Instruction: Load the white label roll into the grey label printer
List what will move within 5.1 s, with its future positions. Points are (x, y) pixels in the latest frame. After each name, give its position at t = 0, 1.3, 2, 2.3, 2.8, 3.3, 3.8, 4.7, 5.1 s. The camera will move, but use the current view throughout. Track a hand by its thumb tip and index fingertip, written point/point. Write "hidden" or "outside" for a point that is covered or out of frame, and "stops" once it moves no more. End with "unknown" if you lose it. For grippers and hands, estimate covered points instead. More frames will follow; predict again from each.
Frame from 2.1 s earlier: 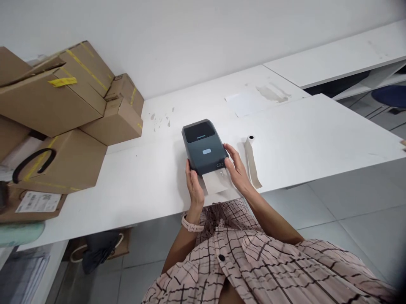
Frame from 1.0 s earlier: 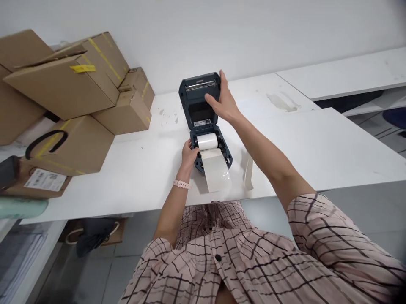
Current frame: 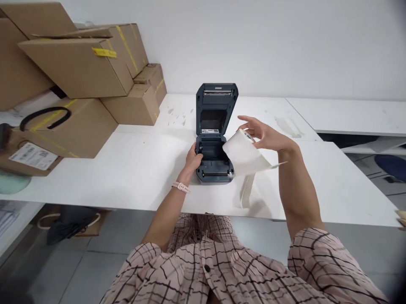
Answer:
grey label printer with hinged lid: (214, 135) (214, 135) (214, 135) (214, 135) (214, 135) (214, 135) (212, 134) (214, 154) (213, 155)
thin white paper roll with black core: hidden (217, 152) (210, 156) (211, 156) (212, 156) (213, 155) (211, 156) hidden hidden
left hand: (202, 156)/(201, 142) (202, 156)/(202, 142) (204, 155)/(201, 142) (206, 153)/(199, 141) (207, 153)/(199, 140) (208, 153)/(200, 143) (216, 184)/(195, 166) (214, 187)/(213, 191) (217, 187)/(216, 184)
right hand: (246, 149)/(237, 118) (212, 156)/(206, 150) (215, 182)/(211, 172) (208, 200)/(207, 174) (211, 193)/(204, 173) (208, 200)/(204, 177) (241, 71)/(229, 73) (223, 163)/(233, 154) (223, 164)/(233, 153)

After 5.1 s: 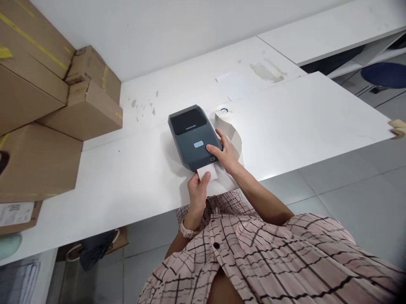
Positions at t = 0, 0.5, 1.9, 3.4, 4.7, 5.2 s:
grey label printer with hinged lid: (195, 138) (184, 116) stops
wide white label roll: (223, 117) (223, 117) (223, 117) (224, 117) (194, 135) (194, 135)
thin white paper roll with black core: hidden hidden (193, 138) (244, 125) stops
left hand: (209, 171)/(208, 168) (210, 174)/(207, 177) (185, 142)/(171, 128) (182, 145)/(171, 130) (185, 143)/(173, 132) (184, 143)/(174, 129)
right hand: (206, 146)/(215, 128) (195, 157)/(190, 144) (193, 132)/(185, 131) (230, 123)/(219, 105) (211, 135)/(210, 119) (214, 141)/(214, 124)

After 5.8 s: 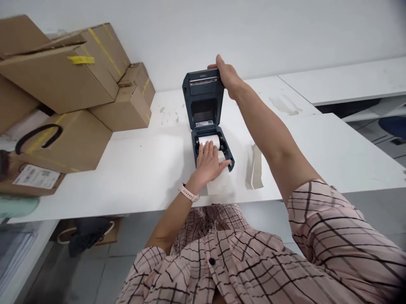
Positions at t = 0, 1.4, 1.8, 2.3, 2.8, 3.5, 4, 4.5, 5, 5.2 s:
grey label printer with hinged lid: (207, 126) (207, 125) (211, 130) (214, 145) (214, 144) (212, 146) (212, 146) (213, 147) (210, 130) (208, 127)
left hand: (231, 158)/(219, 146) (239, 170)/(225, 152) (228, 182)/(230, 170) (208, 153)/(195, 142) (208, 158)/(196, 149) (219, 184)/(216, 189) (208, 181)/(207, 182) (200, 168)/(193, 155) (199, 144)/(190, 133) (200, 150)/(194, 139)
right hand: (213, 48)/(207, 66) (218, 49)/(210, 74) (230, 91)/(216, 94) (227, 155)/(233, 138) (227, 156)/(232, 139) (225, 158)/(217, 143) (219, 159)/(220, 147) (239, 158)/(235, 149) (213, 113)/(227, 82) (206, 99)/(216, 67)

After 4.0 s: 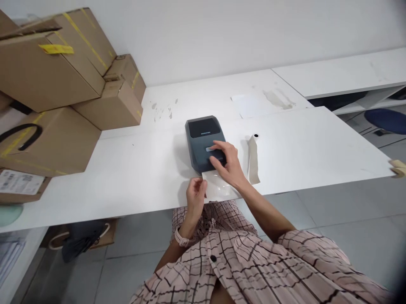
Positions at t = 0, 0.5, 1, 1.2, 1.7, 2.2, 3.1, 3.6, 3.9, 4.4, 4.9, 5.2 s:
grey label printer with hinged lid: (207, 144) (208, 145) (204, 127) (202, 124) stops
wide white label roll: (204, 141) (204, 141) (204, 141) (204, 141) (204, 141) (242, 114) (233, 128) stops
thin white paper roll with black core: (255, 139) (255, 139) (255, 139) (255, 139) (255, 139) (255, 139) (255, 139) (251, 132) (204, 143) (202, 147) stops
left hand: (204, 180)/(203, 181) (196, 167)/(187, 154) (193, 142)/(184, 131) (195, 148)/(189, 136) (192, 149)/(192, 141) (193, 149)/(190, 137) (191, 149)/(191, 138) (193, 149)/(189, 137) (194, 149)/(190, 137) (198, 145)/(190, 134) stops
right hand: (215, 157)/(215, 145) (235, 156)/(231, 147) (207, 109)/(221, 76) (199, 95)/(209, 59) (206, 149)/(191, 132) (238, 125)/(233, 93) (239, 112)/(231, 105) (247, 141)/(241, 136) (206, 144)/(201, 140) (211, 160)/(202, 158) (211, 165)/(200, 162) (212, 165)/(201, 162)

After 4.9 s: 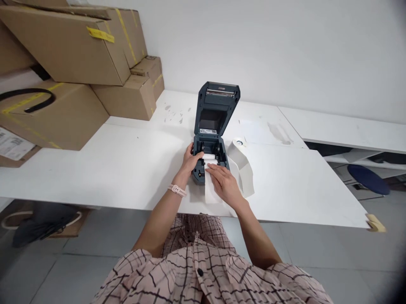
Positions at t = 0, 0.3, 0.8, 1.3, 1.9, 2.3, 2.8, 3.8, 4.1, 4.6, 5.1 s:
grey label printer with hinged lid: (213, 134) (213, 134) (213, 134) (212, 135) (213, 156) (215, 155) (214, 158) (216, 155) (214, 140) (213, 135) (213, 135)
thin white paper roll with black core: (209, 157) (209, 157) (209, 157) (209, 157) (209, 157) (209, 157) (209, 157) (209, 157) (209, 157) (209, 157) (221, 155)
left hand: (203, 152)/(196, 142) (203, 153)/(197, 141) (204, 153)/(195, 143) (209, 172)/(194, 159) (206, 163)/(195, 151) (205, 169)/(194, 160) (218, 197)/(211, 203) (192, 167)/(189, 162) (202, 154)/(195, 143) (198, 156)/(200, 144) (199, 155)/(200, 142)

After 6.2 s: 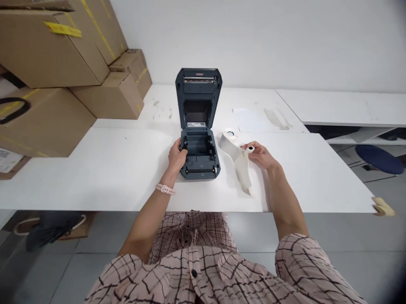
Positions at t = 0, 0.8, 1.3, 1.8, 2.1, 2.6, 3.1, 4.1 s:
wide white label roll: (228, 139) (225, 135) (198, 143) (199, 148) stops
thin white paper roll with black core: (249, 151) (240, 153) stops
left hand: (186, 152)/(184, 137) (187, 152)/(183, 137) (187, 151)/(184, 137) (187, 151)/(184, 136) (187, 151)/(184, 136) (194, 161)/(184, 149) (193, 161)/(179, 146) (212, 178)/(211, 162)
right hand: (251, 154)/(253, 148) (226, 138)/(224, 128) (197, 154)/(191, 139) (192, 156)/(186, 142) (193, 181)/(187, 164) (193, 191)/(188, 168) (224, 121)/(226, 102) (212, 34)/(204, 48)

